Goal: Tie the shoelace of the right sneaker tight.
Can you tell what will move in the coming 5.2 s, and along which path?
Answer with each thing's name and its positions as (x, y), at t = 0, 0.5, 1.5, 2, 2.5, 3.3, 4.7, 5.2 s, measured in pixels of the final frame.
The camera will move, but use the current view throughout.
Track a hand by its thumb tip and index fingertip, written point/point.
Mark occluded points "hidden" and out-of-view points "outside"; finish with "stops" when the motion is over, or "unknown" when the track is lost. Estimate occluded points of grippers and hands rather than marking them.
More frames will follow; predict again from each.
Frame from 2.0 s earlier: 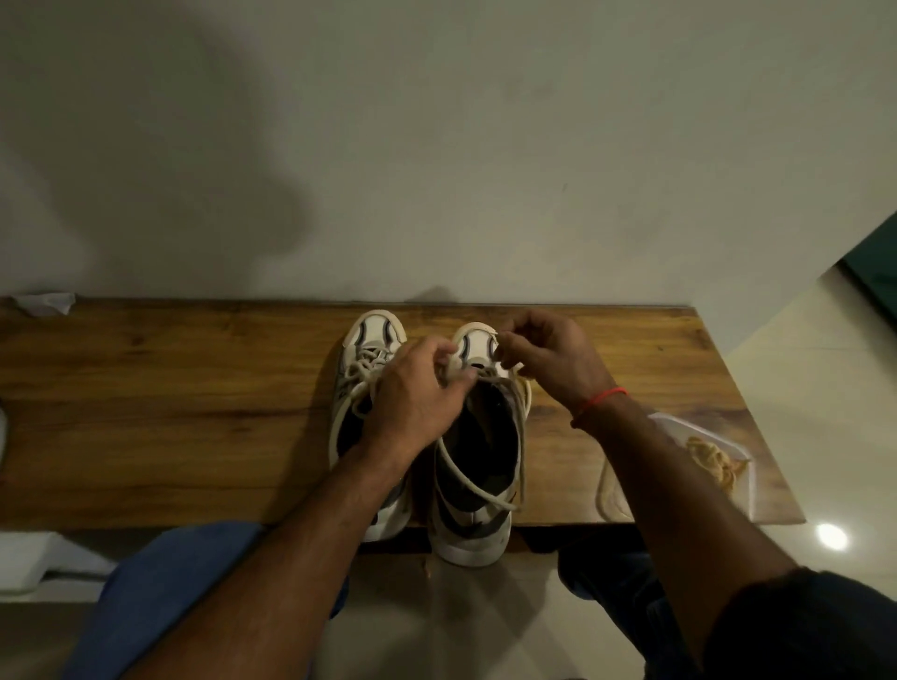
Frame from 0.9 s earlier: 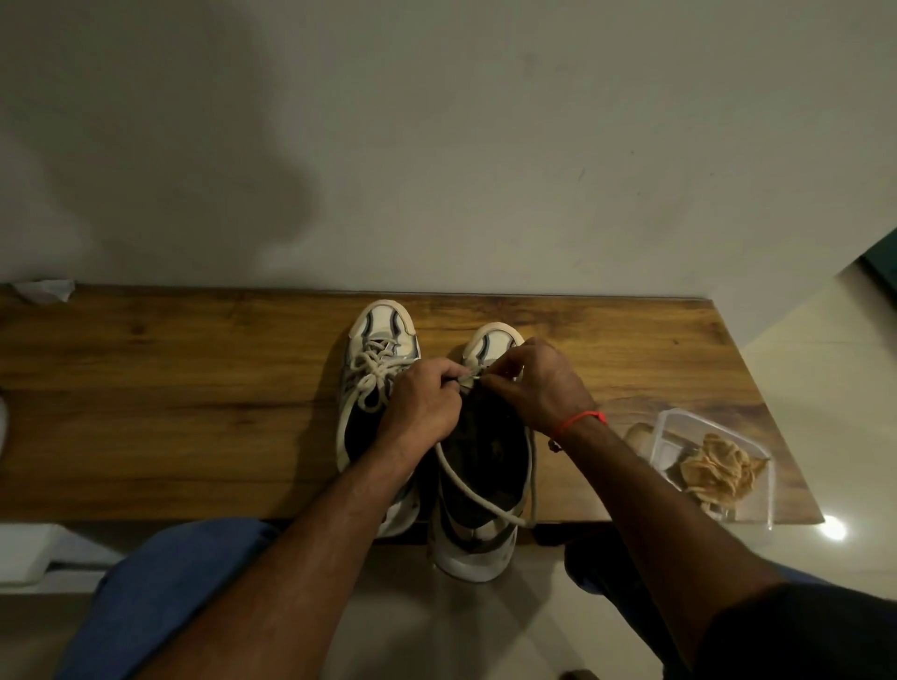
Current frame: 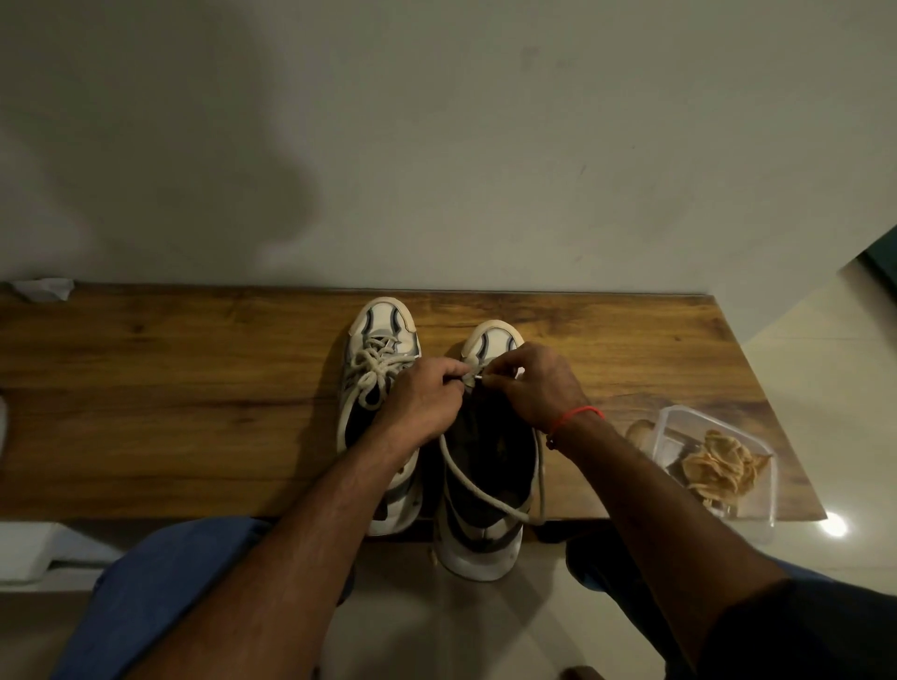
white and black sneaker: (486, 450) (490, 453) (494, 459) (493, 457) (496, 456) (488, 449) (481, 457) (487, 482)
off-white shoelace: (475, 379) (481, 379) (465, 383) (457, 373) (466, 373) (471, 372) (492, 377) (494, 380)
left hand: (457, 378)/(475, 358) (471, 374)/(478, 363) (450, 376)/(453, 369) (328, 277)/(343, 278) (424, 304)/(438, 318) (420, 315)/(416, 315) (470, 369)/(458, 351) (445, 304)/(448, 329)
right hand: (491, 374)/(486, 370) (482, 379)/(485, 382) (454, 394)/(460, 375) (472, 395)/(470, 371) (471, 403)/(473, 369) (472, 407)/(473, 369) (524, 373)/(527, 368) (512, 340)/(510, 333)

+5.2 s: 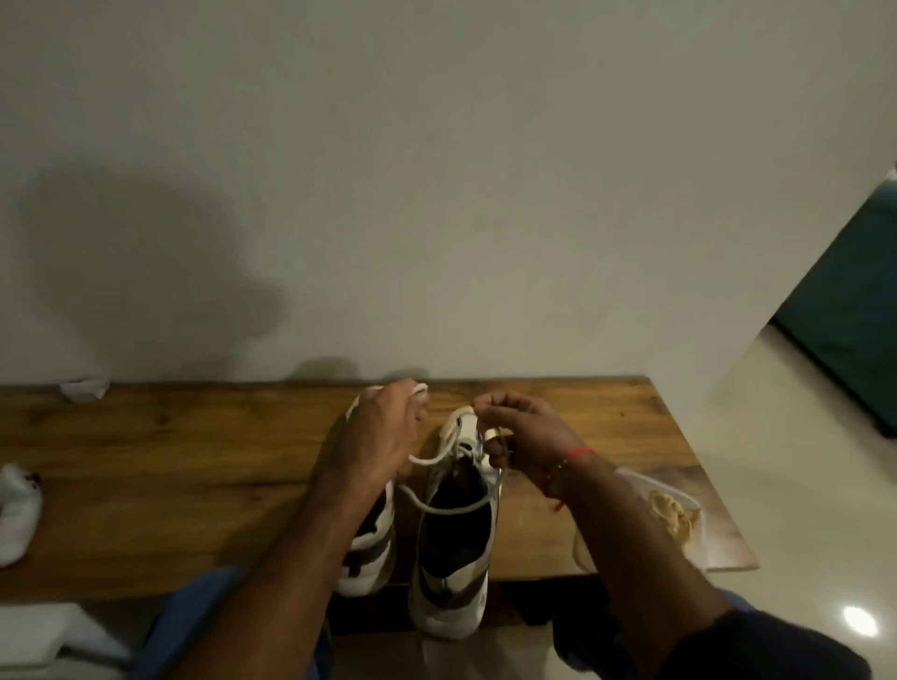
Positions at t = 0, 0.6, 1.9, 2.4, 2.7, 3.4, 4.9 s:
white and black sneaker: (457, 523) (457, 523) (457, 523) (457, 523) (457, 523) (459, 503) (462, 510)
off-white shoelace: (462, 446) (482, 412) (491, 335) (463, 473) (464, 457) (484, 454) (464, 457)
left hand: (423, 388)/(426, 408) (462, 205)/(473, 229) (515, 41)/(489, 50) (395, 186)/(423, 208) (383, 356)/(383, 378) (465, 440)/(431, 425) (445, 448)/(451, 457)
right hand: (475, 414)/(473, 409) (540, 250)/(499, 246) (541, 54)/(514, 67) (568, 237)/(543, 210) (521, 351)/(516, 358) (488, 436)/(486, 428) (459, 461)/(458, 451)

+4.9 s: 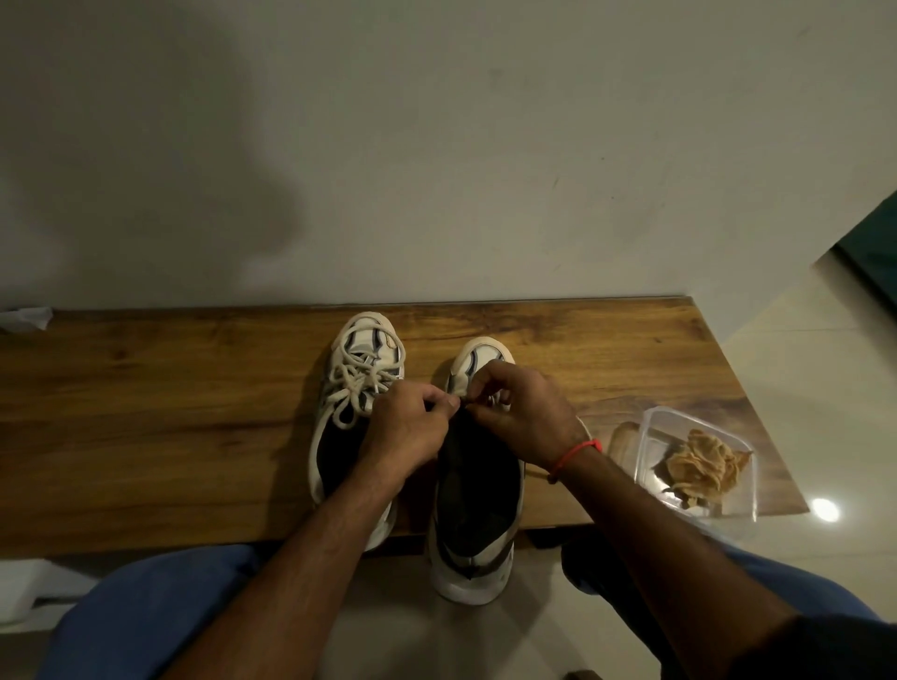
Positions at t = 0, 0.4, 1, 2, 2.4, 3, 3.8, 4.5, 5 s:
white and black sneaker: (476, 471) (477, 472) (482, 473) (488, 470) (490, 472) (489, 471) (496, 476) stops
off-white shoelace: (476, 402) (472, 402) (469, 402) (430, 384) (452, 408) (457, 397) (464, 415) (470, 381) (486, 397)
left hand: (454, 392)/(461, 403) (460, 393)/(470, 402) (457, 394)/(469, 405) (324, 296)/(343, 294) (450, 401)/(451, 411) (444, 380)/(443, 391) (450, 380)/(451, 357) (451, 345)/(459, 327) (416, 333)/(406, 317)
right hand: (470, 407)/(470, 396) (470, 405)/(473, 398) (463, 408)/(463, 409) (464, 420)/(467, 397) (467, 430)/(471, 397) (468, 431)/(474, 398) (479, 444)/(477, 406) (468, 374)/(465, 335) (510, 365)/(504, 309)

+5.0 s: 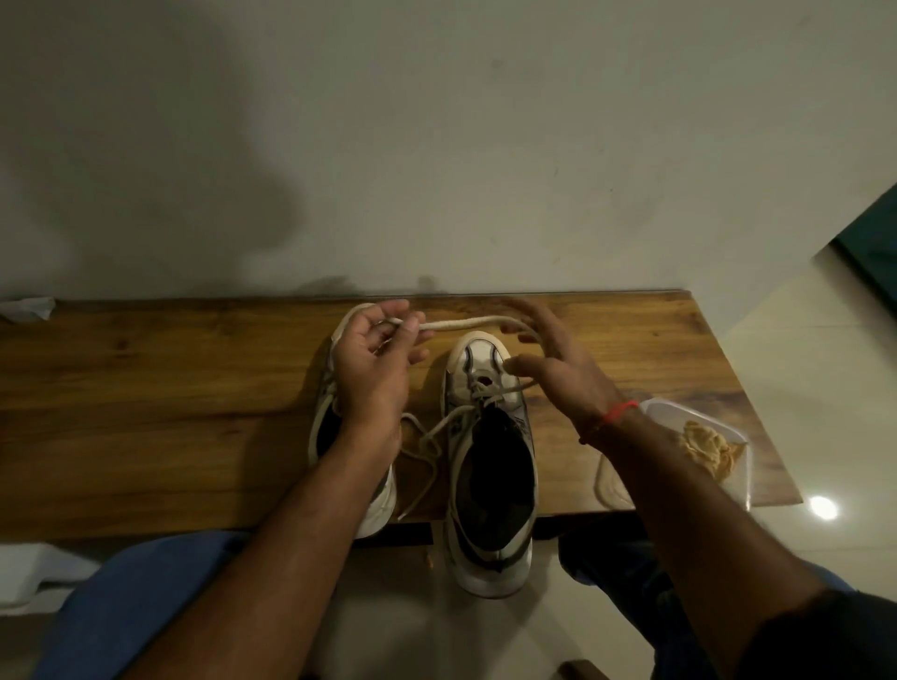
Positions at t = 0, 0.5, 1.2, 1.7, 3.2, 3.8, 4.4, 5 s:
off-white shoelace: (484, 386) (482, 381) (469, 381) (462, 375) (482, 395) stops
left hand: (414, 322)/(404, 307) (387, 314)/(373, 298) (363, 277)/(351, 257) (365, 271)/(358, 261) (500, 406)/(497, 401) (491, 400)/(490, 399) (494, 401)/(488, 399) (497, 405)/(496, 402)
right hand: (507, 354)/(502, 300) (497, 357)/(491, 368) (493, 387)/(501, 378) (487, 370)/(474, 339) (531, 409)/(518, 406) (517, 405)/(513, 405) stops

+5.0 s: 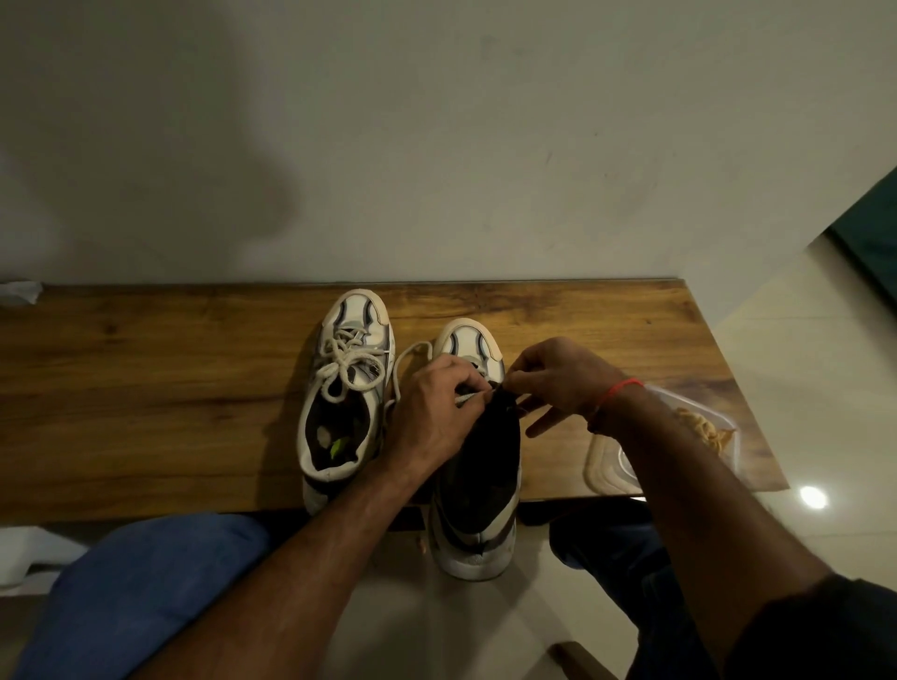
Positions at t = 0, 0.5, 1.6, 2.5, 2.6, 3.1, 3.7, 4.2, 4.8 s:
right hand: (506, 383)/(505, 386) (505, 394)/(496, 387) (507, 386)/(502, 389) (515, 395)/(500, 397) (519, 398)/(500, 401) (516, 395)/(501, 397) (503, 392)/(498, 395) (509, 396)/(498, 395) (496, 385)/(496, 388)

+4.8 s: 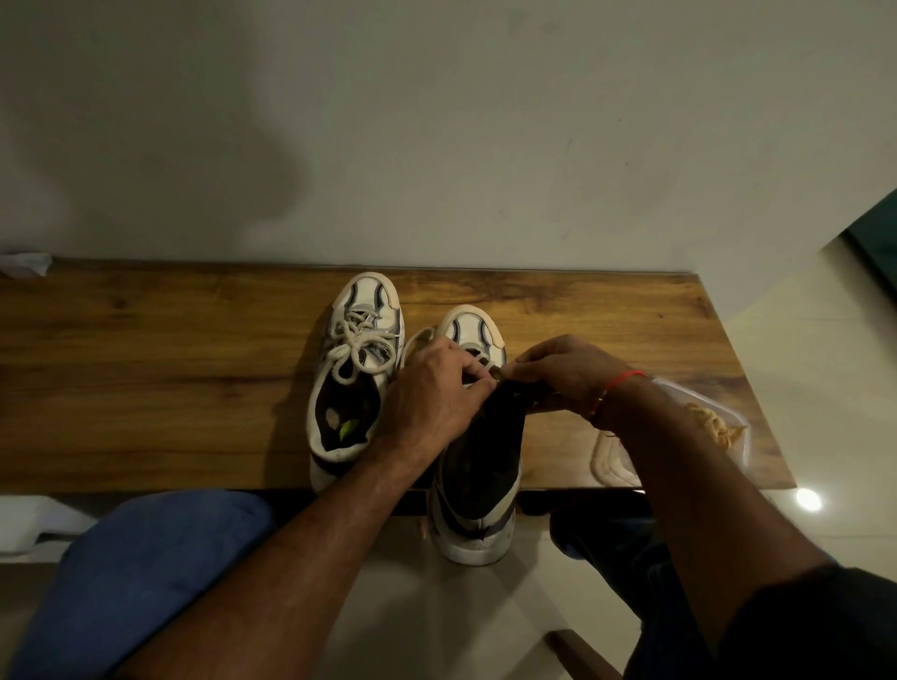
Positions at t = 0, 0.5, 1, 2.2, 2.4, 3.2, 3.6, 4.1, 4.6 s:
white and black sneaker: (478, 436) (475, 434) (493, 417) (489, 417) (490, 417) (488, 424) stops
off-white shoelace: (482, 363) (481, 359) (517, 352) (511, 358) (535, 361) (487, 343) (501, 303) (558, 254) (624, 238)
left hand: (494, 377)/(487, 371) (495, 379)/(485, 370) (474, 361)/(445, 335) (467, 359)/(441, 348) (471, 355)/(453, 350) (446, 308)/(451, 301) (492, 187)/(454, 141) outside unknown
right hand: (507, 373)/(507, 377) (513, 384)/(505, 383) (598, 309)/(597, 314) (539, 350)/(531, 353) (579, 355)/(574, 350) (520, 312)/(520, 317) (539, 238)/(561, 204) outside unknown

